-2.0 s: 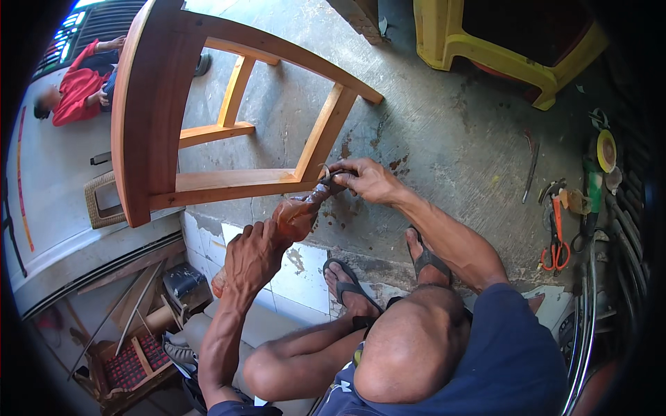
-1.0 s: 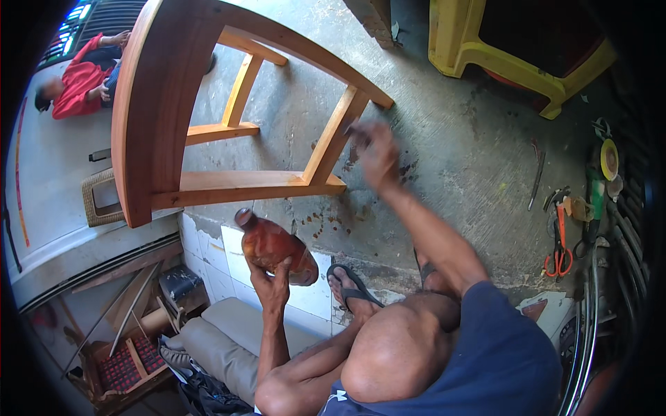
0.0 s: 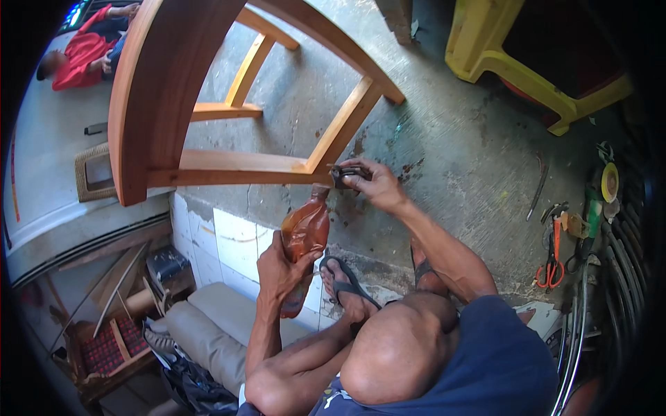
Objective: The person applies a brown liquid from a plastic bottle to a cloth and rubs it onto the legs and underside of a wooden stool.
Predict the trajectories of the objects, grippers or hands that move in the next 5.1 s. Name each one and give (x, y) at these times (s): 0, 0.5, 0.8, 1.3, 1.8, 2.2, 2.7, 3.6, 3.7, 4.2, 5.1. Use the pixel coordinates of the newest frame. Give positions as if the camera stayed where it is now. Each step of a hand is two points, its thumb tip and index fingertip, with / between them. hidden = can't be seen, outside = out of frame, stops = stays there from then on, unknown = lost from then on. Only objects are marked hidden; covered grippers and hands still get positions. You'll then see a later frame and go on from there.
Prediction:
plastic bottle of brown liquid: (303, 241) (302, 244) (301, 246) (299, 246) (291, 255) (286, 256) (285, 260) (288, 255) (290, 256) (291, 264) (284, 258)
dark stained cloth: (348, 176) (341, 191) (342, 194) (315, 179) (198, 131) (207, 155) (224, 166) (312, 176) (303, 172) (324, 206) (311, 164)
left hand: (319, 254)/(289, 241) (313, 266)/(285, 250) (311, 269)/(284, 253) (311, 264)/(285, 251) (306, 265)/(281, 255) (302, 267)/(278, 255) (301, 271)/(278, 254) (302, 267)/(279, 245) (304, 268)/(280, 247) (301, 281)/(277, 266) (296, 275)/(273, 263)
right hand: (347, 175)/(343, 164) (339, 190)/(334, 187) (338, 193)/(333, 190) (315, 179)/(308, 174) (189, 136)/(183, 131) (205, 161)/(194, 158) (234, 166)/(217, 171) (318, 176)/(306, 171) (303, 177)/(298, 171) (321, 202)/(320, 199) (305, 170)/(309, 169)

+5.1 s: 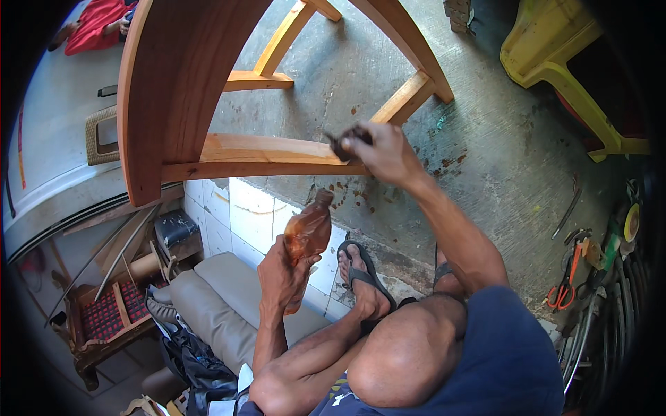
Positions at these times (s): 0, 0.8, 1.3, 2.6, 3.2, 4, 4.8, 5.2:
plastic bottle of brown liquid: (305, 240) (291, 244) (291, 242) (292, 242) (304, 237) (304, 252) (301, 247) (302, 242)
dark stained cloth: (348, 144) (282, 139) (261, 119) (334, 146) (328, 148) (343, 144) (360, 145) (376, 166)
left hand: (316, 259)/(292, 245) (309, 256)/(282, 240) (310, 256)/(282, 235) (312, 258)/(281, 224) (319, 255)/(293, 222) (320, 270)/(293, 234) (318, 269)/(292, 229) (320, 263)/(294, 222)
right hand: (341, 149)/(344, 149) (281, 128)/(291, 131) (258, 120)/(260, 120) (334, 139)/(340, 136) (334, 153)/(338, 149) (346, 145)/(336, 142) (356, 148)/(351, 144) (373, 155)/(378, 152)

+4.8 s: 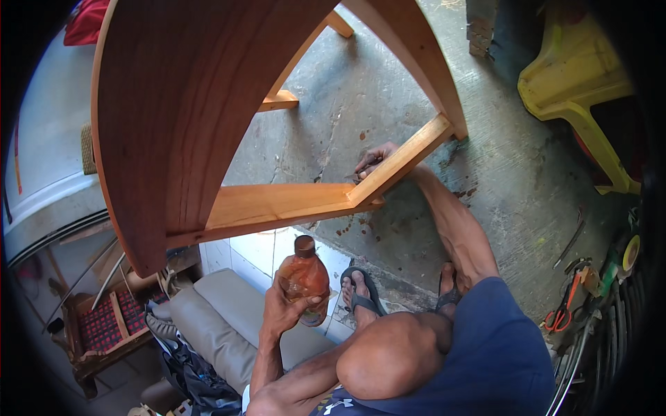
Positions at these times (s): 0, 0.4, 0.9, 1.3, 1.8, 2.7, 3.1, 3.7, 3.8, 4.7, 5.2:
plastic bottle of brown liquid: (304, 280) (306, 276) (307, 282) (293, 288) (285, 292) (275, 299) (274, 297) (276, 293) (275, 294) (293, 281) (312, 280)
dark stained cloth: (364, 172) (380, 193) (342, 171) (314, 101) hidden hidden hidden hidden hidden (353, 129) (375, 229)
left hand: (322, 302)/(295, 261) (324, 298)/(297, 255) (324, 304)/(296, 262) (313, 305)/(286, 269) (295, 306)/(267, 278) (288, 310)/(262, 286) (288, 307)/(261, 283) (287, 305)/(261, 281) (286, 304)/(262, 282) (307, 298)/(282, 271) (319, 301)/(299, 279)
right hand: (361, 175)/(355, 170) (377, 181)/(382, 178) (343, 160)/(348, 157) (312, 115)/(318, 115) (294, 93)/(297, 87) (293, 95)/(297, 91) (290, 96)/(290, 91) (287, 97)/(291, 94) (290, 101)/(291, 98) (362, 125)/(347, 117) (376, 230)/(369, 210)

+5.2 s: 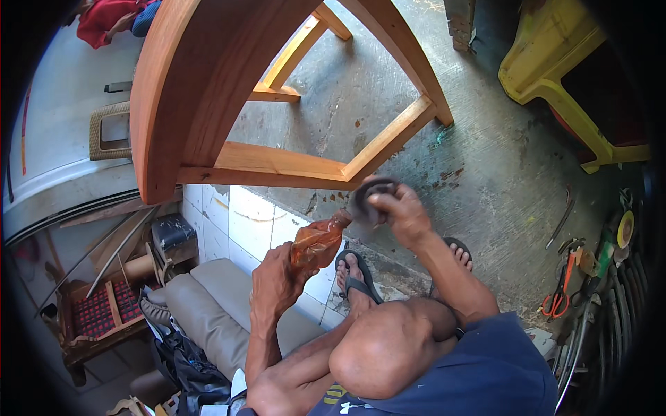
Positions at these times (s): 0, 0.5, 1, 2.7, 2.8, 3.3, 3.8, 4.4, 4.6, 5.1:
plastic bottle of brown liquid: (309, 251) (309, 254) (307, 256) (305, 259) (304, 256) (303, 256) (297, 258) (286, 236) (294, 232) (305, 232)
dark stained cloth: (370, 200) (358, 214) (358, 214) (379, 182) (375, 176) (346, 137) (339, 167) (359, 181) (420, 136) (372, 182)
left hand: (315, 272)/(297, 249) (310, 266)/(295, 256) (310, 272)/(295, 258) (322, 276)/(299, 242) (321, 274)/(299, 239) (321, 276)/(295, 238) (317, 276)/(291, 239) (297, 259)/(280, 222) (302, 255)/(285, 223) (314, 253)/(294, 228)
right hand: (371, 200)/(365, 183) (348, 234)/(356, 192) (359, 219)/(354, 206) (374, 175)/(374, 175) (367, 163)/(364, 164) (354, 145)/(353, 147) (343, 164)/(349, 158) (375, 165)/(373, 155) (395, 152)/(395, 140) (375, 186)/(366, 178)

